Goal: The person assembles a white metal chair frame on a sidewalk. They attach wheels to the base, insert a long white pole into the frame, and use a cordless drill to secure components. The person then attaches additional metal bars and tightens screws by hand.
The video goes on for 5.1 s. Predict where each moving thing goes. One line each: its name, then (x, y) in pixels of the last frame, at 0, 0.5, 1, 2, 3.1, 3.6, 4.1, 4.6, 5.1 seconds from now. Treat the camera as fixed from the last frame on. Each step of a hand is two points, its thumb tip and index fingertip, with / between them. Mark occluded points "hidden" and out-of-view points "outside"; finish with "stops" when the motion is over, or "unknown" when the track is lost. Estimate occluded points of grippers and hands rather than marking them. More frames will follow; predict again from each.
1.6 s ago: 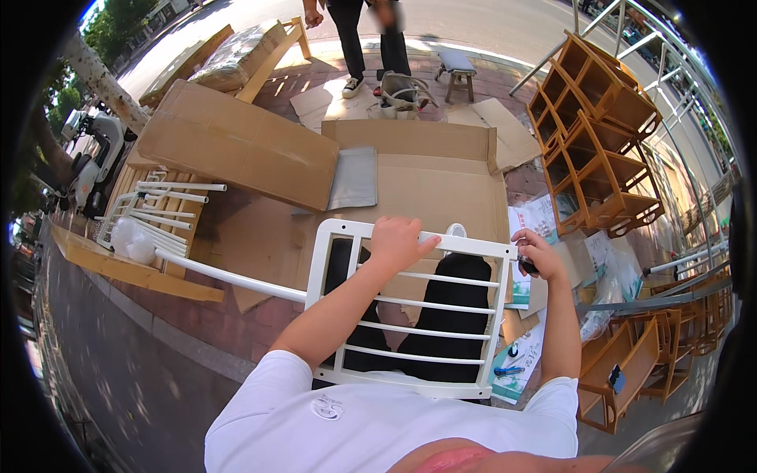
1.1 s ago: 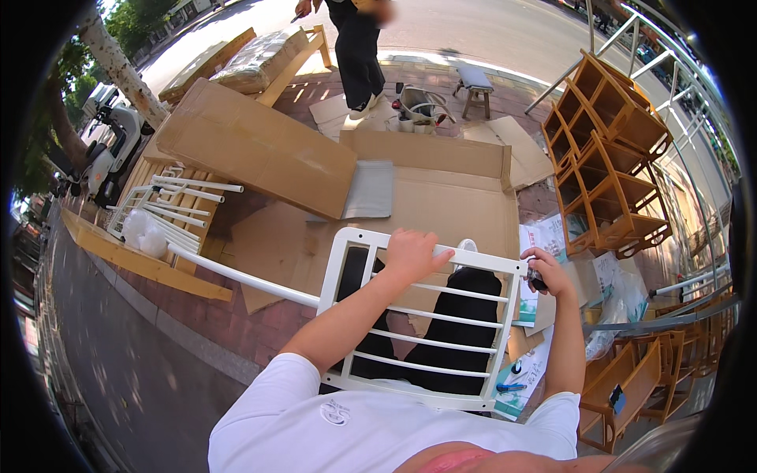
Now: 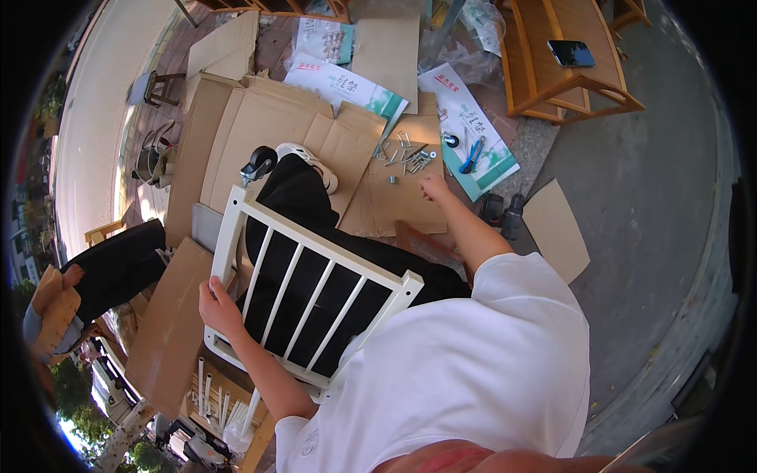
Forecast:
white metal slatted frame: (302, 298) (292, 290) (293, 286) (296, 280) (288, 292) (291, 282) stops
black caster wheel: (259, 162) (259, 172) (266, 156) (255, 145) (240, 174) (258, 148) (262, 145) (258, 146) (255, 148)
black caster wheel: (451, 140) (451, 140) (449, 153) (419, 255) (426, 257) (425, 254) (426, 265) (433, 266) (434, 271)
left hand: (212, 276)/(213, 279) (206, 279)/(208, 283) (214, 274)/(214, 283) (210, 261)/(210, 268) stops
right hand: (416, 177)/(418, 180) (452, 144)/(459, 136) (448, 142)/(451, 143) (420, 253)/(408, 241) (424, 236)/(414, 219) (435, 245)/(419, 228) (422, 247)/(417, 236) stops

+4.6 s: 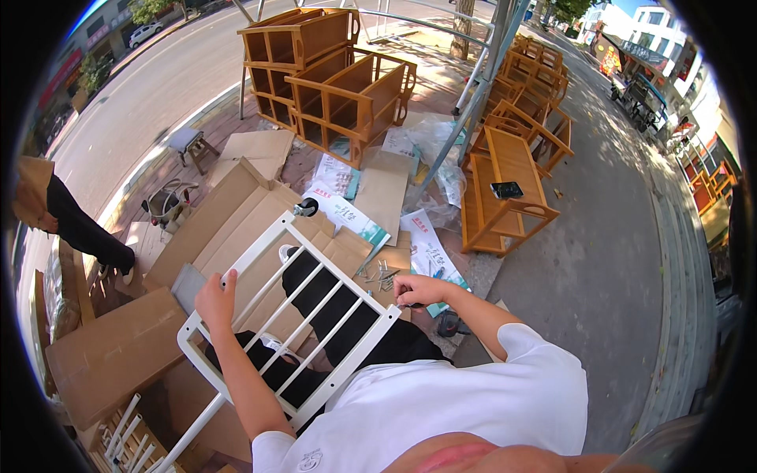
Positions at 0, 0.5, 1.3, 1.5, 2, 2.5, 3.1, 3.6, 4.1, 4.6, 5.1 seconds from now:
white metal slatted frame: (289, 319) (287, 320) (289, 321) (289, 325) (289, 322) (301, 315) (300, 319) (306, 318) stops
left hand: (232, 271)/(221, 284) (231, 273)/(220, 285) (233, 270)/(221, 282) (228, 273)/(215, 283) (230, 271)/(215, 278) (333, 318)/(320, 311) (383, 341)/(371, 335) stops

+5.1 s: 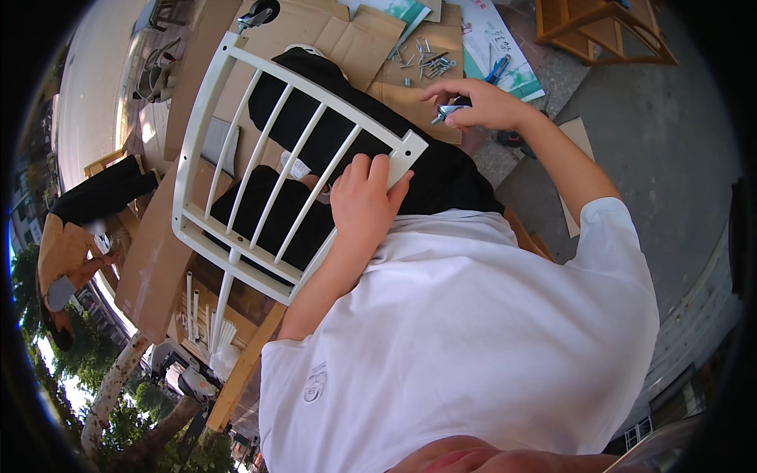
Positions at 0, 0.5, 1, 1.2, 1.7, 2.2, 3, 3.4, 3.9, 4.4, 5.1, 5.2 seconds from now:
white metal slatted frame: (289, 166) (230, 199) (214, 219) (225, 213) (244, 204) (259, 194) (258, 184) (260, 182) (259, 182) (265, 180) (291, 171) (285, 162)
black caster wheel: (260, 13) (132, 43) hidden hidden hidden hidden hidden hidden hidden hidden (260, 27) (260, 25)
black caster wheel: (454, 109) (452, 118) (444, 136) (454, 170) (442, 187) (444, 162) (436, 123) (433, 117) (432, 119) (433, 124) (434, 142) (433, 148)
left hand: (406, 177)/(385, 166) (382, 238)/(340, 219) (385, 270)/(316, 248) (383, 251)/(329, 235) (393, 242)/(346, 222) (394, 224)/(355, 201) (400, 201)/(366, 176) (400, 200)/(368, 175) (401, 201)/(369, 177) (404, 199)/(376, 176) (403, 201)/(384, 181) (401, 205)/(381, 181)
right hand: (446, 121)/(431, 108) (447, 139)/(424, 115) (444, 161)/(413, 137) (446, 191)/(411, 170) (440, 185)/(396, 197) (446, 160)/(403, 172) (430, 145)/(406, 118) (426, 143)/(403, 118) (433, 140)/(403, 118) (424, 140)/(412, 129) (453, 50)/(459, 56) (461, 89)/(470, 90)

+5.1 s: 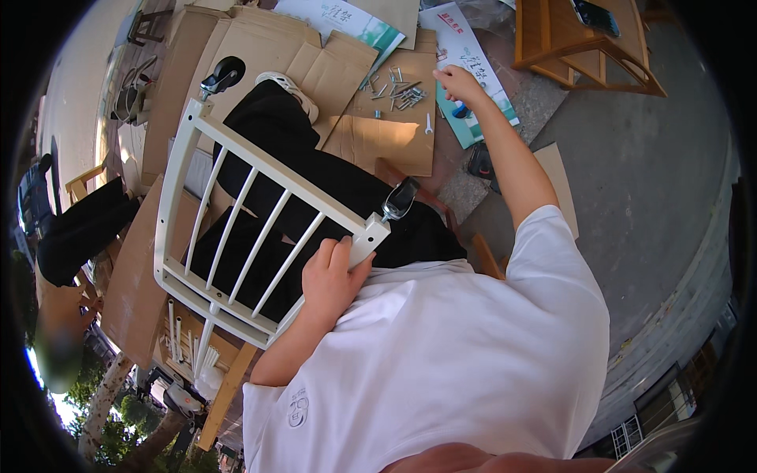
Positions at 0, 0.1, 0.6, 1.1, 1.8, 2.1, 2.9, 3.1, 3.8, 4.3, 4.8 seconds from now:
white metal slatted frame: (260, 231) (254, 222) (247, 228) (246, 231) (243, 237) (245, 240) (246, 236) stops
black caster wheel: (222, 76) (224, 71) (226, 84) (198, 80) hidden hidden hidden hidden hidden hidden hidden
black caster wheel: (400, 199) (399, 204) (408, 204) (390, 173) (373, 167) (372, 178) (384, 171) (383, 172) (381, 174) (384, 173) (387, 175)
small silver wrench: (428, 123) (428, 123) (440, 119) (420, 160) (312, 254) (298, 250) (372, 200) (357, 224) (338, 194) (373, 212) (319, 209)
left hand: (368, 257)/(349, 240) (367, 261)/(346, 240) (373, 264)/(353, 241) (363, 239)/(342, 229) (364, 229)/(340, 221) (364, 229)/(340, 221) (363, 232)/(340, 227) stops
right hand: (428, 84)/(433, 89) (435, 118)/(445, 119) (436, 124)/(444, 123) (455, 134)/(458, 120) (377, 196)/(369, 190) (361, 186)/(337, 175) (398, 187)/(406, 184) (401, 203)/(416, 204) (356, 160)/(359, 164) (412, 202)/(419, 197) (343, 172)/(344, 169)

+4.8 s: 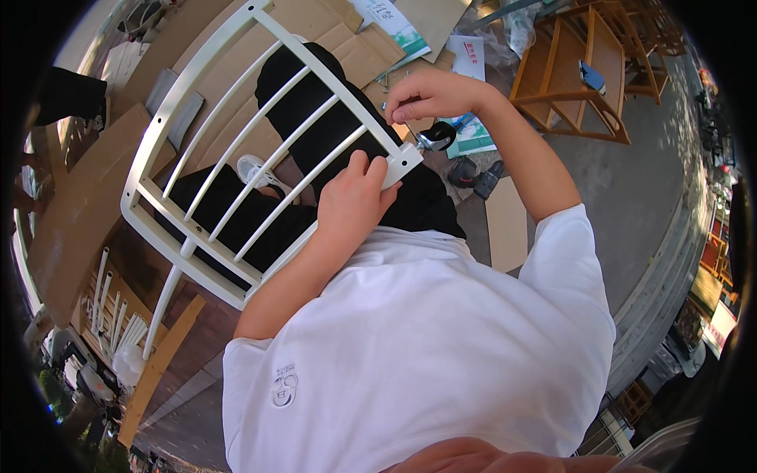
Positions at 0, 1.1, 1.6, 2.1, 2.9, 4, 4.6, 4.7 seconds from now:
small silver wrench: (409, 129) hidden hidden (444, 150) (409, 132) (412, 130) (439, 155) (440, 161)
left hand: (394, 188)/(377, 177) (404, 180)/(388, 161) (404, 175)/(387, 158) (404, 183)/(387, 166) (396, 189)/(378, 177) (399, 188)/(382, 174) stops
right hand: (400, 122)/(396, 121) (419, 132)/(412, 116) (424, 121)/(421, 121) (447, 161)/(449, 154) (399, 126)/(393, 128) (401, 125)/(401, 122) (436, 165)/(433, 167) (445, 173)/(444, 175)

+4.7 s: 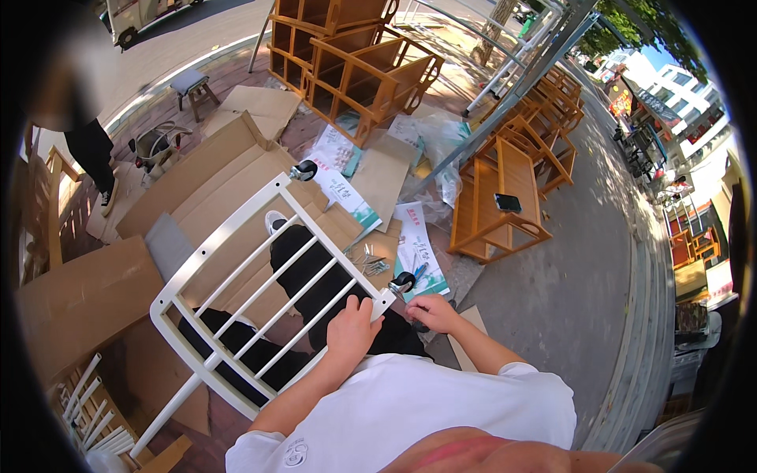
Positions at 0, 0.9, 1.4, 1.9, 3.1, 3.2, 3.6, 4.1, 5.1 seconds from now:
small silver wrench: (403, 302) (404, 301) (404, 301) (380, 277) hidden hidden (409, 296) hidden hidden
right hand: (408, 309)/(408, 311) (386, 289)/(381, 291) (408, 307)/(408, 306) (375, 273)/(373, 274) (383, 276)/(381, 280) (393, 289)/(390, 289) (411, 302)/(410, 295) (386, 275)/(380, 273) (381, 275)/(382, 273)

